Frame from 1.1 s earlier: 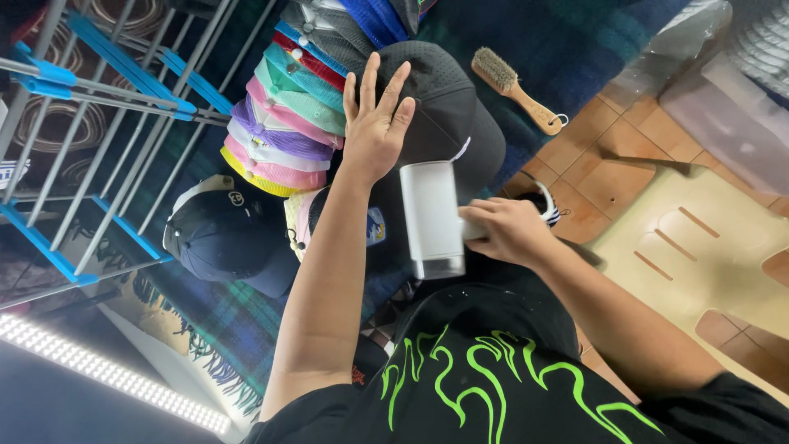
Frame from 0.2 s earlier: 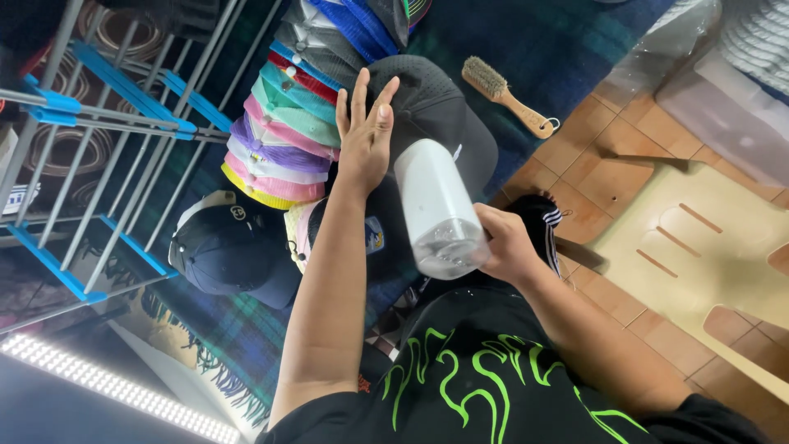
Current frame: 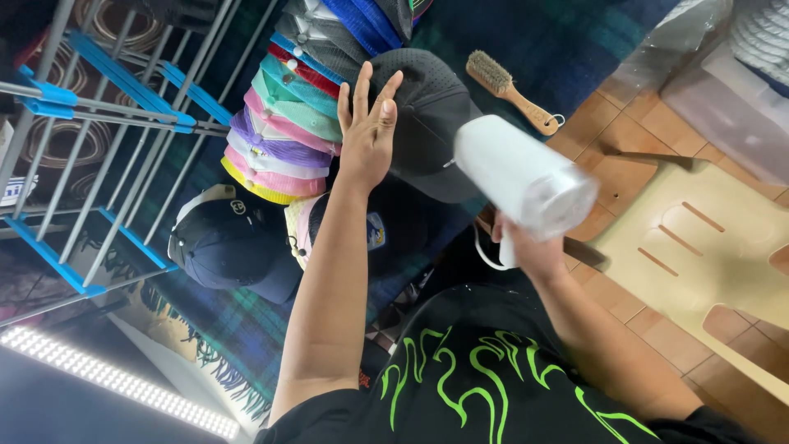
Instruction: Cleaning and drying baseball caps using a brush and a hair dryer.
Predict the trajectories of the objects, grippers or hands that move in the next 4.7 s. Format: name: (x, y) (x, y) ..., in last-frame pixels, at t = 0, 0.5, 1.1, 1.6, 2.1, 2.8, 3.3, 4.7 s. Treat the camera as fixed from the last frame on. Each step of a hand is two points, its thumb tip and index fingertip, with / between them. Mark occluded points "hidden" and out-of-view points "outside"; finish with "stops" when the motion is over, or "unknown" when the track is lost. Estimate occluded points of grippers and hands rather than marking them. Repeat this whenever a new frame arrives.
white handheld hair dryer: (520, 179) (535, 111) (531, 93) (527, 104) (430, 232) (515, 178) (530, 129) (538, 29)
left hand: (388, 105)/(398, 75) (391, 105)/(398, 76) (399, 107)/(399, 76) (406, 110)/(401, 76) (409, 112)/(403, 78) (412, 116)/(401, 79) (412, 115)/(400, 77) (408, 105)/(399, 73)
right hand: (500, 219)/(496, 210) (530, 132)/(520, 147) (528, 112)/(525, 130) (526, 129)/(524, 146) (454, 266)/(470, 252) (513, 201)/(525, 232) (528, 158)/(532, 178) (545, 68)/(539, 84)

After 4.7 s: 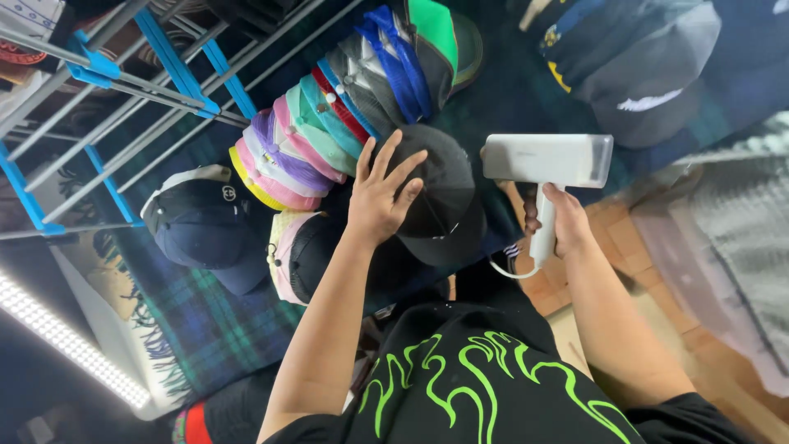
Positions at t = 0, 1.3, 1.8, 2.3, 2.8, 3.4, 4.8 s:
white handheld hair dryer: (546, 168) (547, 116) stops
dark grey perforated baseball cap: (434, 191) (429, 197) (378, 195) (418, 142) (326, 177) (300, 192) (362, 170)
wooden bristle brush: (510, 191) (510, 191) (514, 177) (494, 184) (445, 201) (447, 244) (476, 172)
left hand: (420, 184)/(422, 154) (409, 243)/(412, 238) (394, 248)/(400, 238) (373, 250)/(383, 236) (356, 245)/(369, 226) (348, 232)/(367, 204) (362, 268)/(408, 186)
right hand: (543, 184)/(534, 194) (535, 201)/(528, 181) (526, 193)/(529, 181) (520, 210)/(499, 171) (486, 202)/(459, 194) (483, 238)/(452, 220) (491, 171)/(461, 160)

